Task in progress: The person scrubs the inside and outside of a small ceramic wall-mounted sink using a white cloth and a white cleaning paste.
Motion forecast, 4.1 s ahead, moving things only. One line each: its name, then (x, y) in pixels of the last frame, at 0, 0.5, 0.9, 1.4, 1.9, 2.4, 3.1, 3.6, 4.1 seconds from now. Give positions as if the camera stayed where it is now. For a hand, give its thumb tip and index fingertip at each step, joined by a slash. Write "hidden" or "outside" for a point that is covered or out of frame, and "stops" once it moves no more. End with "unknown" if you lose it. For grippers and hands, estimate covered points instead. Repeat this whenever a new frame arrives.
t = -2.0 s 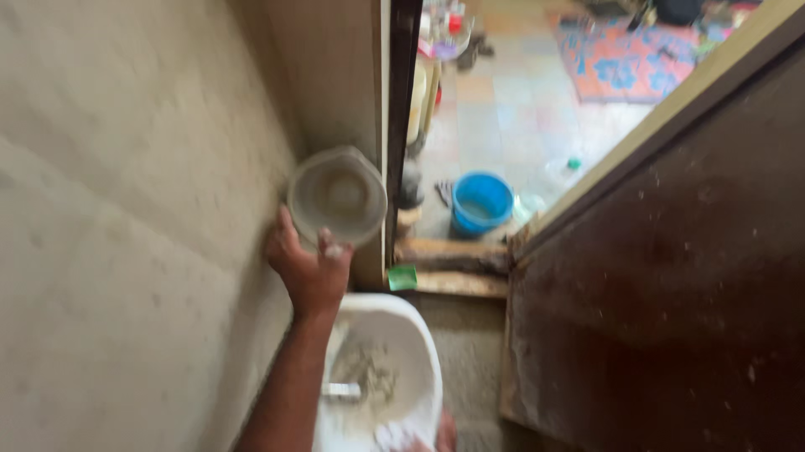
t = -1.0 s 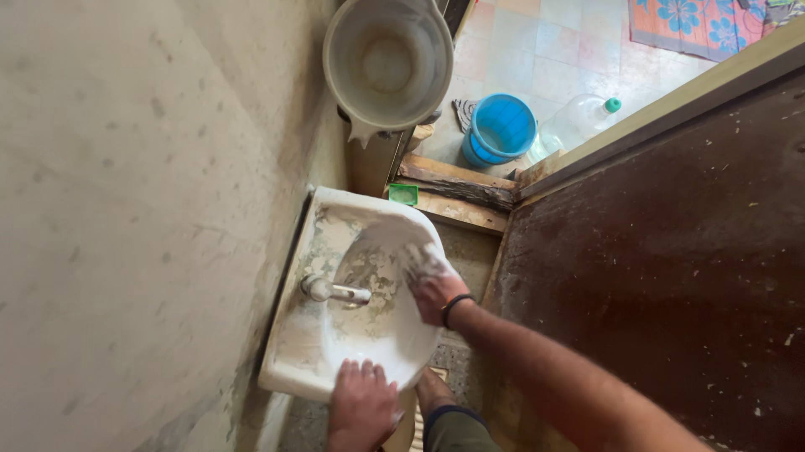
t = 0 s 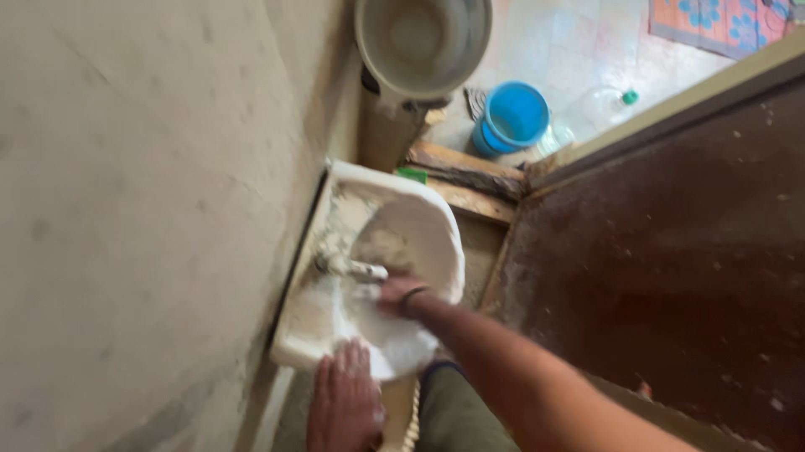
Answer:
soapy white scrubbing cloth: (370, 293) (427, 312) (366, 378) (337, 281) (348, 262) (347, 283) (380, 296) (381, 301) (385, 263)
left hand: (378, 396)/(361, 354) (350, 401)/(325, 352) (358, 412)/(315, 359) (366, 302)/(351, 279) (363, 302)/(343, 283) (353, 301)/(345, 270) (377, 280)/(361, 275) (400, 277)/(368, 282) (387, 263)/(362, 263)
right hand: (373, 306)/(378, 290) (408, 352)/(401, 326) (361, 387)/(359, 371) (333, 292)/(337, 280) (334, 293)/(337, 284) (365, 305)/(360, 276) (360, 316)/(365, 299) (364, 309)/(360, 306) (370, 276)/(376, 279)

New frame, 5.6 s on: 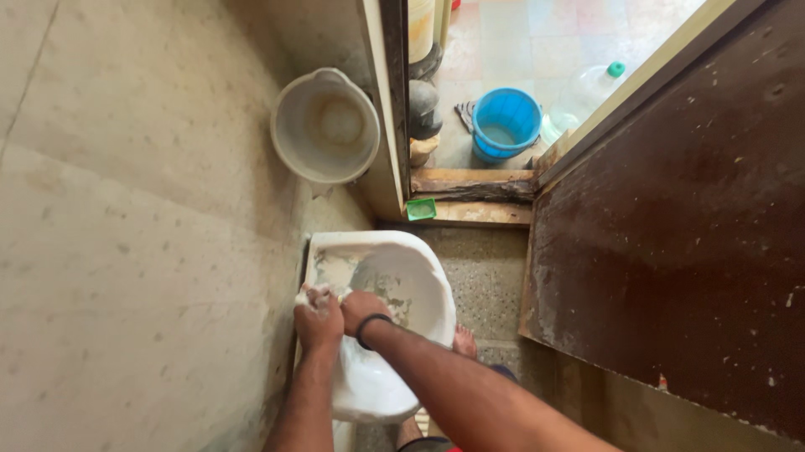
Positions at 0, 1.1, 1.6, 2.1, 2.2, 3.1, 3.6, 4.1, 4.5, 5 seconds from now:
soapy white scrubbing cloth: (347, 298) (354, 297) (387, 302) (355, 301) (355, 305) (356, 318) (353, 316) (354, 313) (374, 327) (356, 325)
left hand: (329, 288)/(324, 290) (327, 284)/(323, 278) (326, 281)/(324, 277) (325, 280)/(324, 274) (324, 279)/(321, 274) (324, 289)/(326, 285) (327, 282)/(328, 280) (335, 281)/(326, 274) (341, 287)/(340, 283) (327, 287)/(326, 281)
right hand: (338, 309)/(349, 310) (348, 297)/(353, 306) (379, 293)/(385, 306) (349, 283)/(342, 303) (351, 292)/(342, 302) (346, 330)/(346, 324) (343, 336)/(349, 333) (347, 341)/(351, 341) (374, 330)/(372, 324) (348, 330)/(343, 319)

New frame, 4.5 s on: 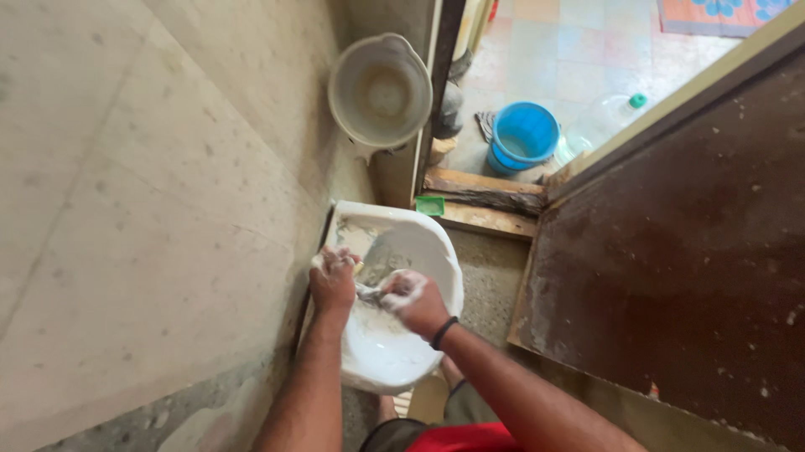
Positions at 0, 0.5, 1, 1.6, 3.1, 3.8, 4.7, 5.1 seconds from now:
soapy white scrubbing cloth: (384, 293) (359, 293) (359, 287) (361, 274) (359, 298) (361, 289) stops
left hand: (349, 255)/(347, 251) (336, 252)/(334, 247) (334, 247)/(332, 242) (339, 250)/(337, 243) (339, 256)/(343, 254) (338, 250)/(338, 246) (338, 264)/(342, 261) (335, 265)/(338, 257)
right hand: (383, 295)/(381, 290) (351, 297)/(347, 286) (348, 304)/(352, 287) (353, 310)/(352, 279) (352, 306)/(346, 294) (357, 306)/(348, 290) (358, 315)/(353, 305) (355, 313)/(361, 313)

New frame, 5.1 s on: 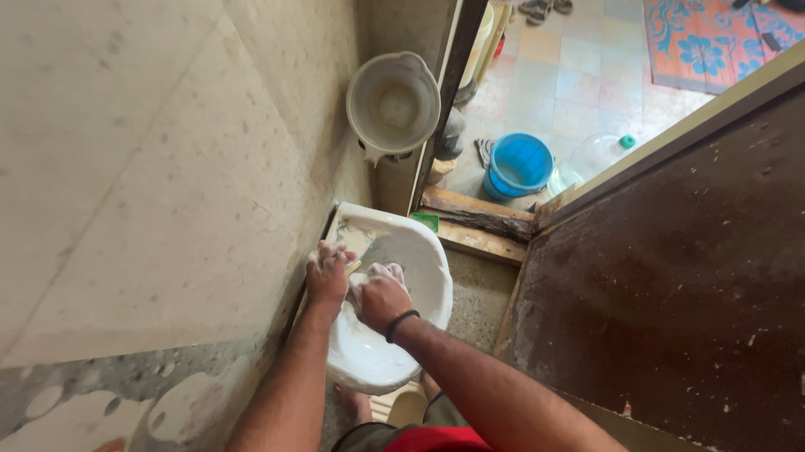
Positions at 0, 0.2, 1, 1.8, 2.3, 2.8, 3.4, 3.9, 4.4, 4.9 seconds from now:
soapy white scrubbing cloth: (367, 281) (400, 298) (349, 272) stops
left hand: (342, 259)/(345, 252) (323, 292)/(323, 282) (349, 295)/(329, 273) (344, 298)/(328, 273) (343, 293)/(318, 261) (348, 297)/(321, 263) (346, 292)/(322, 264) (347, 290)/(319, 256) stops
right hand: (357, 303)/(363, 305) (392, 309)/(389, 301) (357, 291)/(360, 286) (358, 288)/(363, 282) (358, 291)/(364, 285) (356, 293)/(358, 285) (359, 289)/(359, 283) (359, 288)/(359, 281) (357, 287)/(353, 278) (357, 289)/(353, 278)

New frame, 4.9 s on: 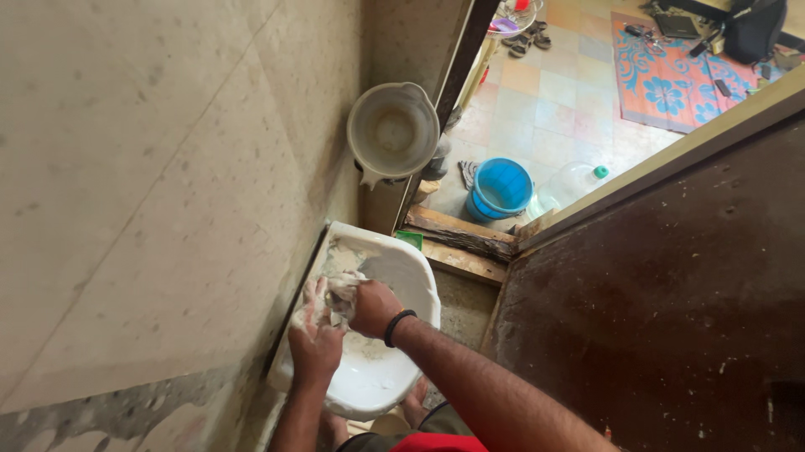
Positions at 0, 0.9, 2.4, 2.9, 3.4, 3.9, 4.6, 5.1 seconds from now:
soapy white scrubbing cloth: (343, 290) (348, 290) (345, 287) (349, 286) (351, 298) (337, 324) (355, 333) (328, 295)
left hand: (345, 316)/(319, 279) (345, 313)/(320, 278) (337, 314)/(310, 274) (333, 307)/(311, 272) (318, 332)/(309, 297) (318, 349)/(314, 309) (347, 369)/(337, 347) (323, 336)/(305, 322)
right hand: (354, 312)/(350, 302) (354, 311)/(346, 300) (352, 312)/(345, 300) (349, 307)/(345, 296) (360, 308)/(350, 278) (358, 328)/(351, 309) (355, 330)/(347, 316) (338, 306)/(338, 284)

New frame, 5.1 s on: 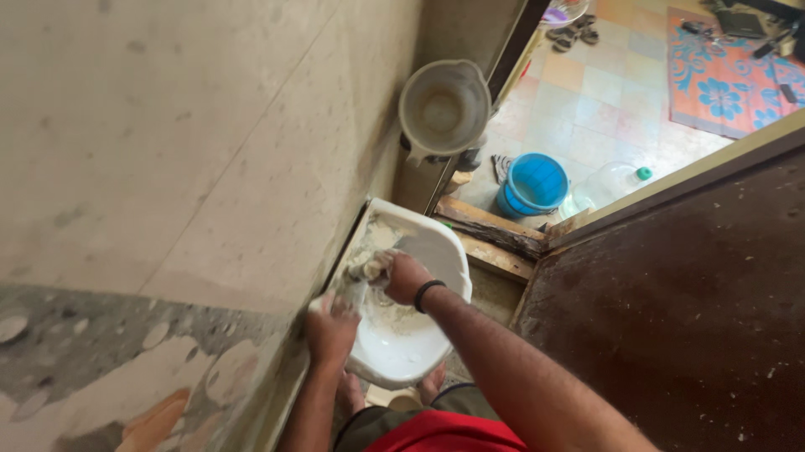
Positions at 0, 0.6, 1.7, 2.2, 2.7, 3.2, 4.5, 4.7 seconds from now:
soapy white scrubbing cloth: (364, 272) (369, 268) (372, 272) (372, 263) stops
left hand: (357, 311)/(340, 297) (361, 286)/(360, 279) (368, 291)/(352, 260) (366, 279)/(358, 253) (363, 288)/(361, 260) (347, 273)/(352, 249) (351, 288)/(352, 258) (355, 273)/(353, 253)

